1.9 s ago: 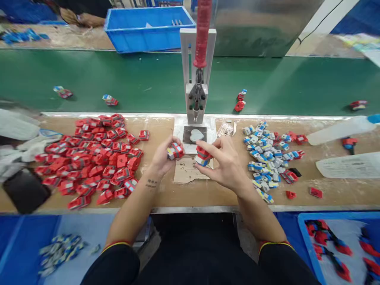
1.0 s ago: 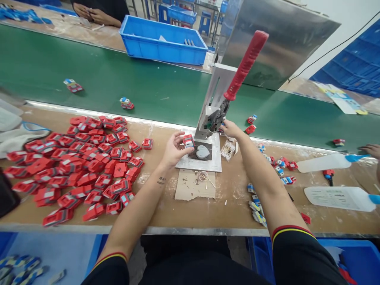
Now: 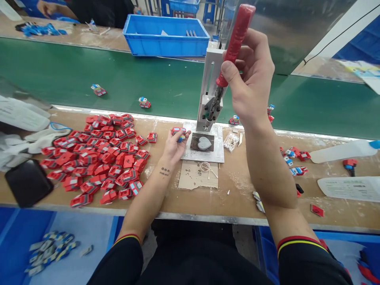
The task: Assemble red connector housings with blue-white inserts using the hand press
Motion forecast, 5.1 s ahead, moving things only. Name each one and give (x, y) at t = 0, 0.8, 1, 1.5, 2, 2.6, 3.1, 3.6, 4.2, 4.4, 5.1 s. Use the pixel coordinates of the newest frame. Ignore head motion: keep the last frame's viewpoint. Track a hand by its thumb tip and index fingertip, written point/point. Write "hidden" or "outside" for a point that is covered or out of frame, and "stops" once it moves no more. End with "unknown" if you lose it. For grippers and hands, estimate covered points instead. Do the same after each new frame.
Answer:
red connector with blue-white insert: (179, 134) (201, 135) stops
red-handled press lever: (235, 45) (233, 81) (220, 128) (216, 140) (216, 140) (216, 140) (212, 139) (209, 139) (209, 132) stops
red connector housing: (152, 137) (152, 137) (152, 137) (152, 137) (152, 137) (152, 137) (152, 137) (152, 137) (152, 137) (158, 139) (186, 150)
left hand: (184, 129)/(177, 131) (205, 141)/(204, 129) (207, 139)/(206, 133) (208, 139)/(209, 129) (208, 139)/(209, 129) (208, 140)/(206, 125) (206, 139)/(206, 128) (206, 139)/(206, 128) (195, 139)/(194, 122) (157, 133)/(154, 126) (189, 154)/(186, 142)
right hand: (216, 56)/(226, 34) (215, 95)/(220, 67) (215, 125)/(206, 118) (225, 138)/(225, 123) (201, 146)/(203, 138) (205, 146)/(207, 137) (209, 133)/(203, 129) (202, 135)/(204, 140) (201, 137)/(201, 137) (235, 140)/(231, 136) (205, 166)/(204, 169)

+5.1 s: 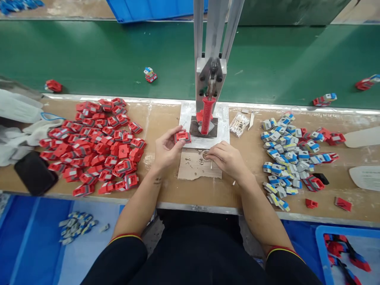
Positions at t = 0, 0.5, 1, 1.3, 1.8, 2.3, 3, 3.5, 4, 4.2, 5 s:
red connector housing: (182, 137) (182, 145) (189, 154) (190, 154) (189, 154) (189, 148) (193, 151) (192, 151) (190, 150) (189, 150) (184, 155)
wooden cotton swab: (208, 157) (219, 153) (204, 156) (203, 155) (209, 155) (207, 158) (204, 157) (208, 155) (216, 160) stops
left hand: (186, 141)/(183, 128) (191, 152)/(188, 144) (200, 161)/(197, 151) (200, 161)/(197, 152) (198, 160)/(196, 151) (195, 153)/(194, 146) (199, 158)/(199, 151) (198, 158)/(197, 150) (195, 155)/(192, 148) (193, 154)/(190, 146) (197, 160)/(195, 151)
right hand: (206, 154)/(205, 158) (213, 152)/(216, 155) (207, 155)/(212, 157) (205, 155)/(209, 156) (211, 154)/(214, 156) (207, 156)/(207, 161) (205, 156)/(208, 160) (211, 153)/(213, 157) (242, 145)/(243, 141) (280, 141)/(284, 139) (229, 162)/(239, 142)

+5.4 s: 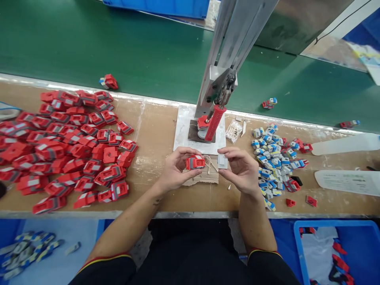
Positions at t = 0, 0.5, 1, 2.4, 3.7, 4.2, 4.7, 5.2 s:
red-handled press lever: (214, 123) (214, 123) (214, 123) (214, 123) (214, 123) (215, 124) (277, 31) outside
red connector housing: (195, 162) (196, 165) (196, 167) (191, 161) (192, 159) (179, 140) (197, 142) (196, 141)
blue-white insert: (223, 162) (218, 166) (207, 170) (203, 168) (190, 163) (174, 131) (198, 142) (197, 142)
left hand: (203, 173)/(197, 155) (204, 176)/(198, 161) (201, 172)/(197, 161) (197, 175)/(199, 158) (191, 171)/(189, 149) (164, 125)/(179, 131) (199, 147)/(202, 129) (199, 147)/(201, 129)
right hand: (217, 169)/(224, 157) (214, 175)/(222, 154) (208, 174)/(199, 165) (196, 172)/(203, 166) (242, 151)/(218, 149) (222, 142)/(203, 144) unknown

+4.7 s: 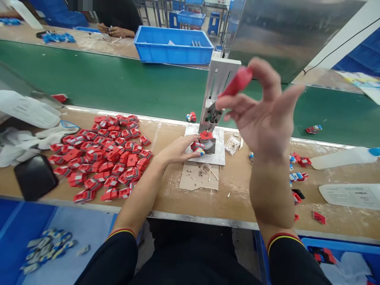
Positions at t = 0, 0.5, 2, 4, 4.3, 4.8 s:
red-handled press lever: (235, 85) (239, 57) (239, 57) (212, 129) (210, 135) (210, 135)
red connector housing: (196, 146) (195, 146) (200, 131) hidden (204, 136) (204, 136)
left hand: (201, 155)/(203, 141) (200, 154)/(203, 142) (203, 139)/(202, 128) (208, 137)/(211, 135) (182, 141)/(186, 129) (151, 142)/(155, 138)
right hand: (308, 73)/(246, 65) (214, 141)/(214, 132) (240, 117)/(239, 110) (192, 140)/(196, 146) (194, 158)/(200, 163) (217, 168)/(218, 170)

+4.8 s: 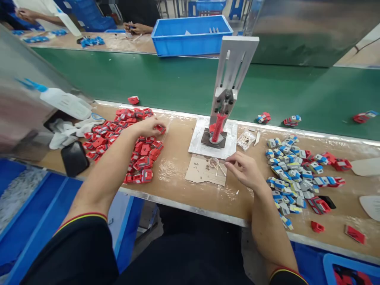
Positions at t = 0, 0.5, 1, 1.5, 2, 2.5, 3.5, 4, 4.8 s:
red connector housing: (160, 128) (198, 145) (201, 151) (207, 161) (206, 161) (202, 156) (205, 159) (203, 157) (201, 153)
wooden cotton swab: (223, 164) (217, 165) (217, 165) (219, 163) (220, 160) (216, 163) (220, 161) (222, 168) (222, 168)
left hand: (162, 134)/(166, 130) (205, 152)/(201, 143) (207, 158)/(203, 147) (215, 169)/(212, 159) (214, 168)/(211, 158) (208, 161)/(207, 154) (209, 164)/(210, 157) (208, 161)/(208, 155) (207, 158)/(204, 150)
right hand: (225, 163)/(226, 165) (217, 162)/(214, 165) (217, 162)/(215, 165) (223, 159)/(221, 162) (224, 158)/(223, 161) (217, 161)/(215, 164) (223, 159)/(221, 161) (231, 162)/(225, 157) (269, 155)/(264, 150)

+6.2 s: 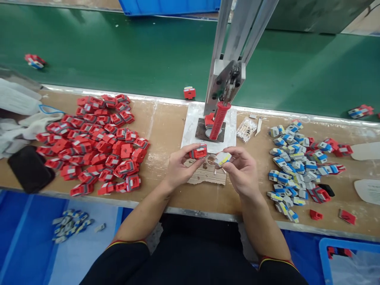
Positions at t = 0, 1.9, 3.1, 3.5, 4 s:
red connector housing: (210, 120) (210, 120) (210, 120) (269, 108) (261, 102)
red connector housing: (198, 153) (169, 160) (201, 125) (200, 127) (186, 117)
blue-white insert: hidden hidden (213, 133) (271, 111) (266, 99)
blue-white insert: (223, 158) (164, 168) (196, 126) (204, 127) (180, 117)
left hand: (205, 160)/(202, 146) (159, 165)/(171, 162) (213, 126)/(213, 120) (206, 111)/(206, 112) (179, 112)/(185, 109)
right hand: (222, 162)/(223, 152) (224, 219)/(199, 183) (222, 134)/(229, 119) (261, 113)/(266, 107) (265, 103)/(265, 92)

